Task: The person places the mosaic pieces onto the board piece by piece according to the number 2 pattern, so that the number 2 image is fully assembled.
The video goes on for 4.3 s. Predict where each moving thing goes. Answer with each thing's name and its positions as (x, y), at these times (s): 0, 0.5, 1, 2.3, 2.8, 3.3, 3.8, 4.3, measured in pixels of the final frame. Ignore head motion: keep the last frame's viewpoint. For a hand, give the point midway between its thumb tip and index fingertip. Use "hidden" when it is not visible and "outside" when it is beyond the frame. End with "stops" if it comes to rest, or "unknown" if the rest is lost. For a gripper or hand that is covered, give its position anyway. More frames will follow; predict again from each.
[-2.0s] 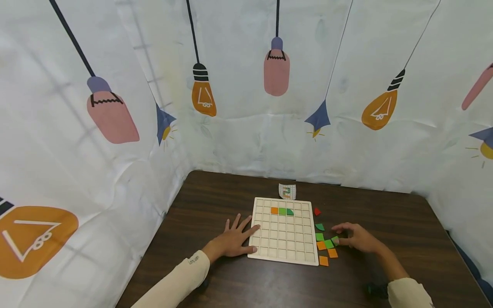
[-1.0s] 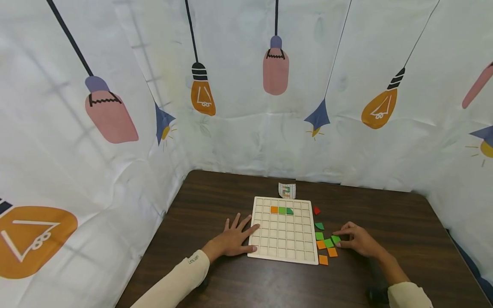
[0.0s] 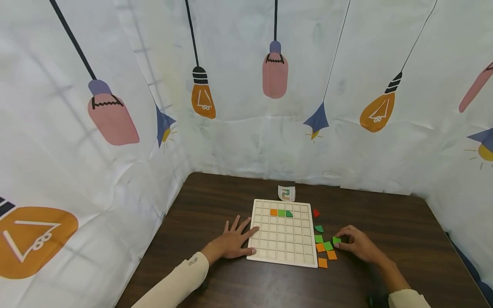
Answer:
light green square tile: (337, 240) (339, 238) (336, 231) (303, 222) (296, 219) (293, 218) stops
right hand: (329, 243) (331, 242) (328, 235) (295, 226) (289, 222) (285, 222) stops

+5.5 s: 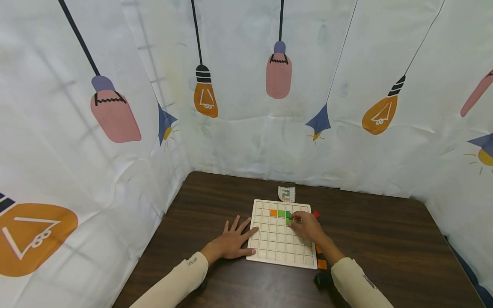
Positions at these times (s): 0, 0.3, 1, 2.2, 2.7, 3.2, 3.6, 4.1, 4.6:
dark green quarter-circle tile: hidden hidden hidden (318, 230) (319, 229) (319, 227) (319, 223) (316, 222) (309, 224)
right hand: (282, 224) (282, 224) (288, 218) (315, 231) (314, 233) (314, 230) (312, 226) (310, 226) (303, 226)

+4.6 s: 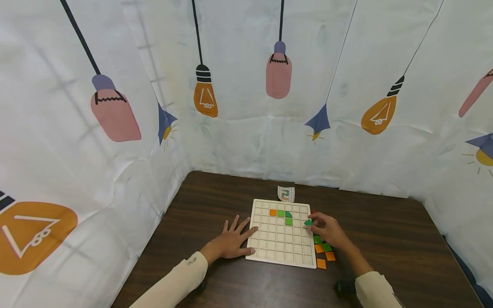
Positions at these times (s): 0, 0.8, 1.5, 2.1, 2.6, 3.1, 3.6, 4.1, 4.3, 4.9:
dark green quarter-circle tile: (308, 223) (296, 226) (289, 228) stops
right hand: (302, 226) (290, 228) (281, 231) (282, 232) (280, 233) (280, 232) (286, 227) (299, 224) (304, 228) (312, 236)

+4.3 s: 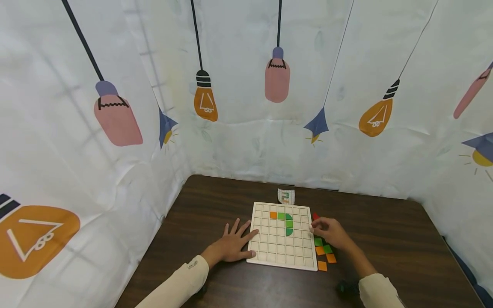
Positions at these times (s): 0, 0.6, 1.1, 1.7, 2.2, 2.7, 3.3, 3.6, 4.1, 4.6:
light green square tile: (318, 242) (318, 240) (319, 237) (319, 237) (320, 236) (318, 232) (311, 229) (302, 229) (292, 228) (289, 228)
right hand: (305, 230) (312, 239) (313, 239) (312, 240) (312, 240) (310, 233) (301, 232) (294, 232) (285, 232) (281, 232)

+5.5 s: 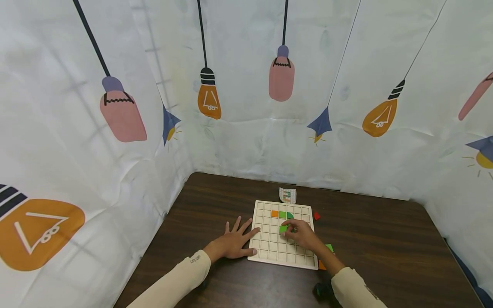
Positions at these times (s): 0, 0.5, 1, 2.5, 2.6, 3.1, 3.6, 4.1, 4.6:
right hand: (274, 233) (273, 233) (274, 232) (283, 223) (289, 220) (312, 215) (311, 217) stops

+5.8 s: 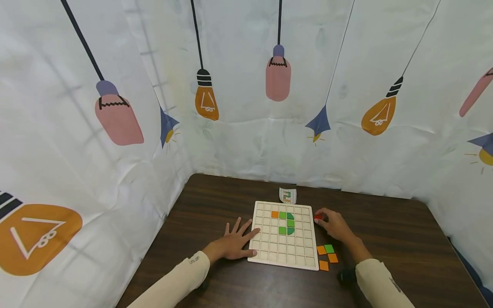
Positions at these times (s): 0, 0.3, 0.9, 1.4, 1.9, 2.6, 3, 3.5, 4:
red quarter-circle tile: (318, 216) (318, 217) (310, 218) (299, 220) (290, 224) (278, 229) stops
right hand: (310, 221) (310, 222) (303, 221) (292, 225) (282, 229) (269, 232) stops

